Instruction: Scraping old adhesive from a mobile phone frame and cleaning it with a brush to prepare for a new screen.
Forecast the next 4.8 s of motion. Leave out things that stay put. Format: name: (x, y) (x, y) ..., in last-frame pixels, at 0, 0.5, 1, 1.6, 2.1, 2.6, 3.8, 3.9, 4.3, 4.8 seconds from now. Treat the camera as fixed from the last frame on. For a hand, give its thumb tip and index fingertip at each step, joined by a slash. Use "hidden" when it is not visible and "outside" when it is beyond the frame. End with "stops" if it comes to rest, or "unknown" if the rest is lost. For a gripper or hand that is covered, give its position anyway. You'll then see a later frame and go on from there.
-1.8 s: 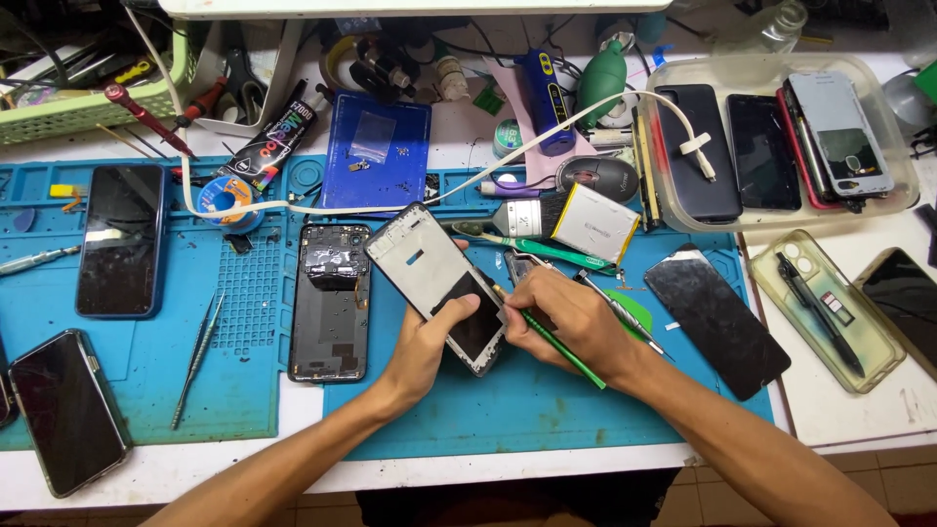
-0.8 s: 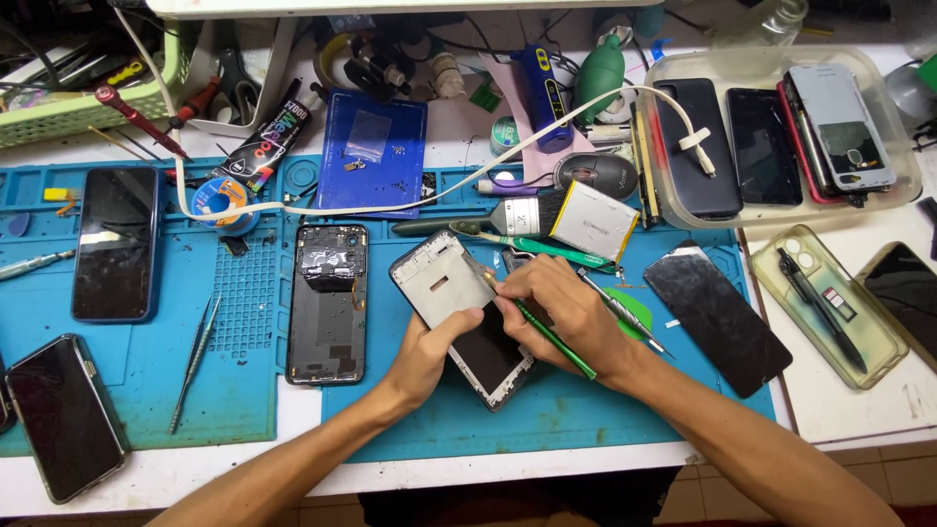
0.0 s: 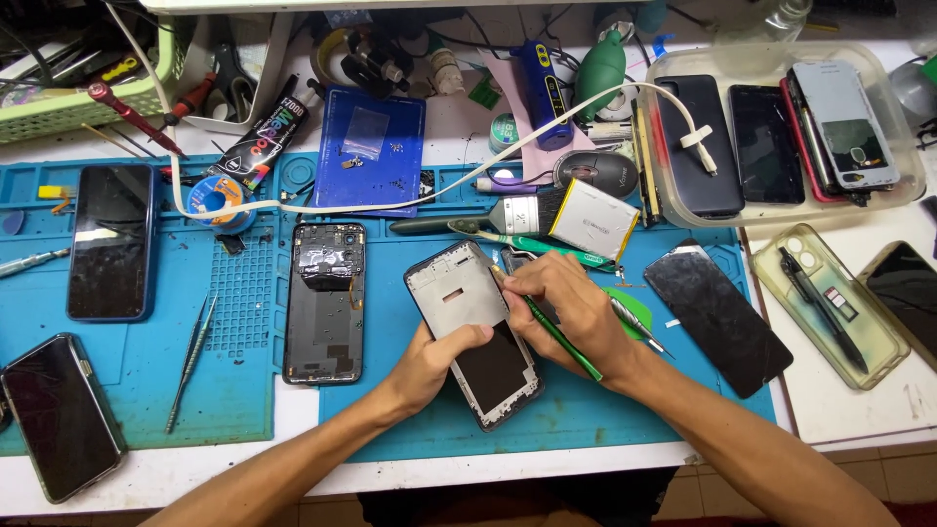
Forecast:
green-handled craft knife: (550, 326) (547, 330) (552, 341) (548, 326) (551, 331) (548, 323) (541, 331) (533, 341) (517, 342) (515, 340)
left hand: (500, 322)/(496, 324) (500, 324)/(500, 327) (501, 325)/(502, 314) (498, 327)/(503, 314) (496, 329)/(503, 316) (495, 329)/(499, 326) (498, 352)/(501, 326) (492, 345)/(496, 325) (497, 336)/(508, 323) (499, 329)/(512, 321)
right hand: (506, 291)/(508, 292) (506, 293)/(512, 296) (504, 302)/(513, 304) (506, 291)/(508, 291) (508, 294)/(513, 296) (502, 293)/(508, 292) (505, 318)/(505, 310) (495, 327)/(493, 324) (486, 326)/(482, 321) (481, 327)/(478, 321)

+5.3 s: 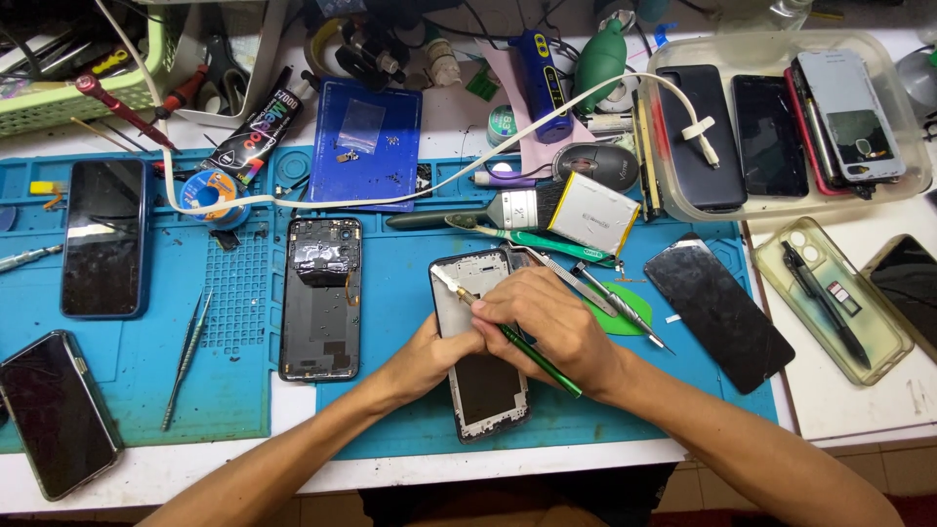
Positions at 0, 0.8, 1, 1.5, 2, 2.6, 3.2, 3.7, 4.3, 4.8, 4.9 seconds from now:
silver phone frame with black patch: (479, 343) (465, 343) (464, 342) (463, 341) (459, 339) (462, 347) (470, 362) (471, 380) stops
green-handled craft knife: (511, 334) (561, 313) (572, 307) (575, 305) (567, 298) (559, 301) (555, 307) (573, 244) stops
left hand: (494, 333)/(501, 331) (506, 336)/(502, 307) (501, 335)/(497, 308) (494, 333)/(494, 307) (490, 333)/(490, 308) (505, 346)/(504, 313) (517, 373)/(520, 337) (512, 401)/(526, 359) stops
right hand: (477, 319)/(475, 316) (520, 288)/(521, 292) (531, 282)/(538, 286) (535, 279)/(542, 282) (526, 278)/(533, 279) (517, 283)/(523, 288) (514, 294)/(518, 290) (525, 263)/(518, 251) stops

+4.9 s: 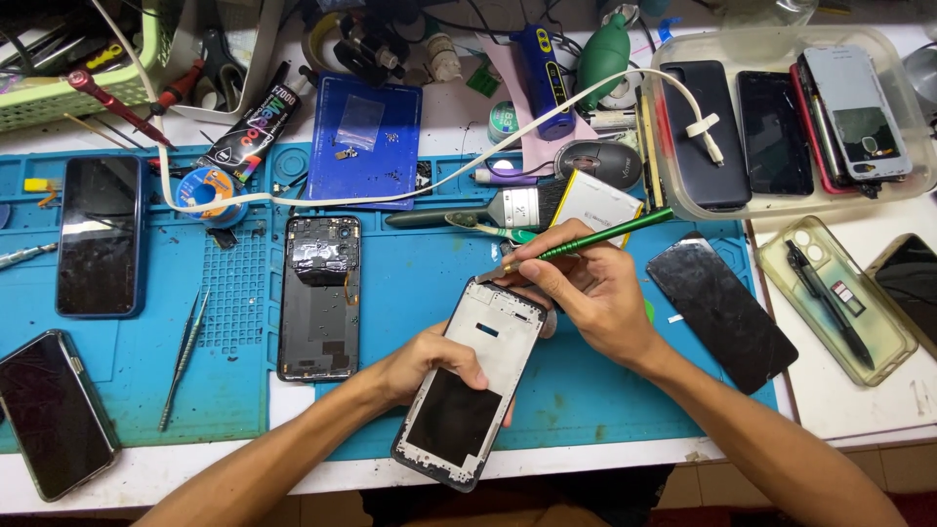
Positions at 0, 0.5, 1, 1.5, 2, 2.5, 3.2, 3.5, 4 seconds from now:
left hand: (514, 405)/(524, 365) (512, 404)/(522, 364) (513, 409)/(524, 370) (512, 406)/(524, 369) (507, 406)/(522, 372) (504, 411)/(518, 379) stops

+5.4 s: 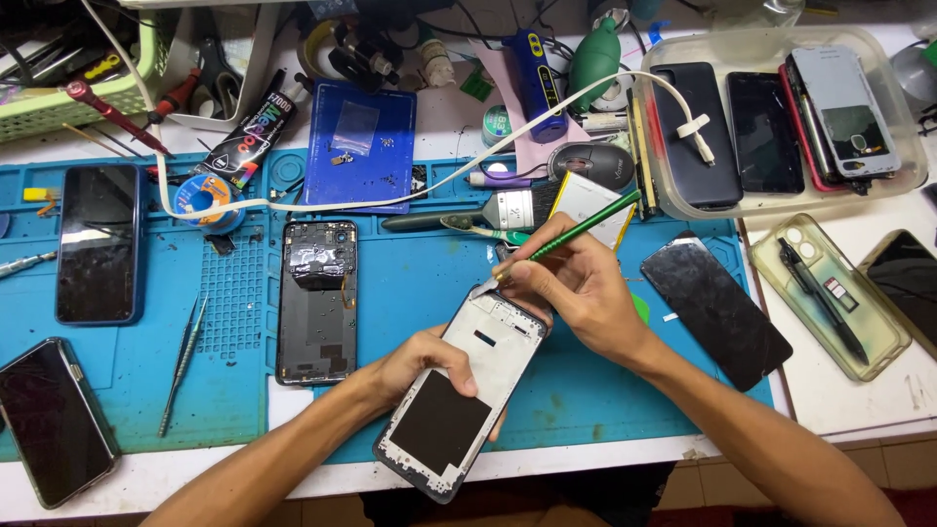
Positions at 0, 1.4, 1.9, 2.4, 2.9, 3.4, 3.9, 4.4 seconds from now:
green-handled craft knife: (556, 243) (554, 239) (545, 239) (563, 225) (541, 246) (548, 242) (556, 234) (537, 258)
left hand: (503, 408)/(513, 376) (498, 411)/(509, 385) (496, 417)/(508, 390) (507, 415)/(510, 391) (503, 415)/(505, 393) (496, 414)/(504, 389) (501, 418)/(509, 392) (489, 409)/(498, 384)
right hand: (517, 262)/(514, 254) (515, 268)/(511, 256) (509, 272)/(502, 259) (523, 257)/(519, 244) (504, 280)/(504, 270) (508, 275)/(509, 265) (517, 267)/(516, 254) (493, 299)/(491, 289)

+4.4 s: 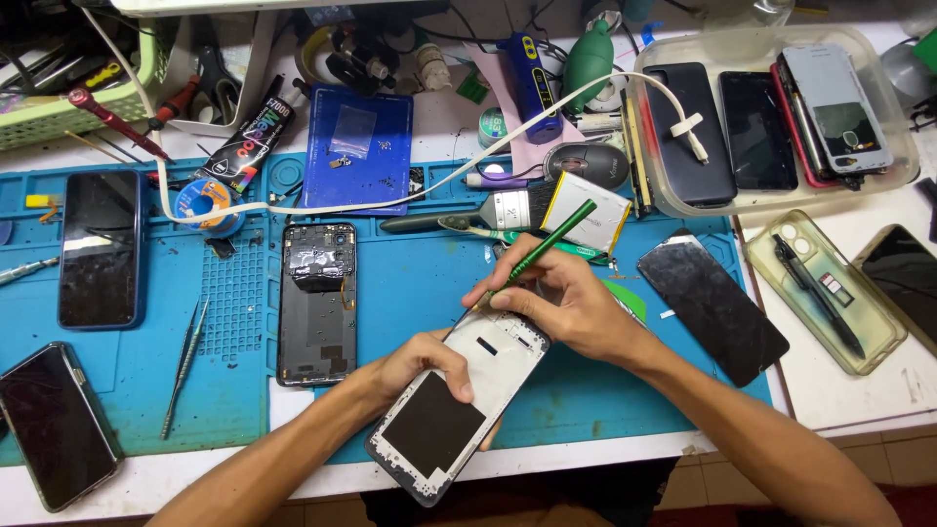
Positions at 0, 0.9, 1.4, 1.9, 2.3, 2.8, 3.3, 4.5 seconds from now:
green-handled craft knife: (533, 256) (569, 244) (571, 250) (571, 279) (561, 280) (563, 261) (539, 263) (565, 247)
right hand: (490, 297)/(488, 288) (511, 273)/(522, 256) (517, 270)/(526, 261) (509, 282)/(521, 279) (503, 285)/(518, 283) (514, 272)/(525, 264) (510, 272)/(519, 259) (518, 268)/(526, 260)

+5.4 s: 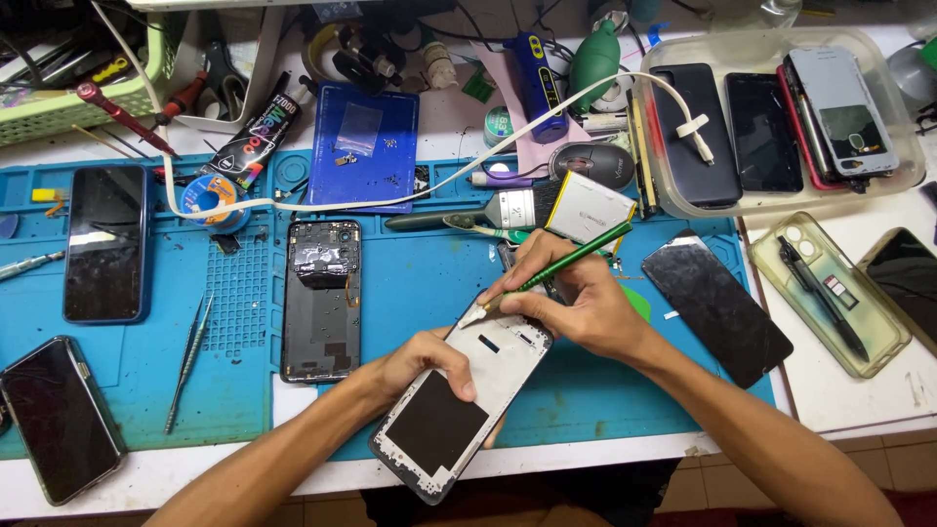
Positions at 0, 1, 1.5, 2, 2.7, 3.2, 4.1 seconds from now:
silver phone frame with black patch: (461, 395) (421, 307) (436, 305) (438, 307) (449, 299) (441, 309) (442, 304)
green-handled craft knife: (548, 272) (496, 293) (508, 311) stops
green and white toothbrush: (518, 237) (518, 237) (529, 244) (532, 257) (510, 267) (505, 253) (494, 290)
left hand: (481, 406)/(491, 383) (340, 226)/(467, 203) (383, 242)/(483, 248) (395, 237)/(487, 261) (399, 232)/(490, 273) (386, 234)/(485, 296) (390, 241)/(481, 279)
right hand: (503, 299)/(509, 288) (508, 295)/(501, 263) (534, 251)/(530, 231) (523, 252)/(525, 248) (517, 285)/(488, 261) (513, 262)/(486, 243) (521, 287)/(482, 285)

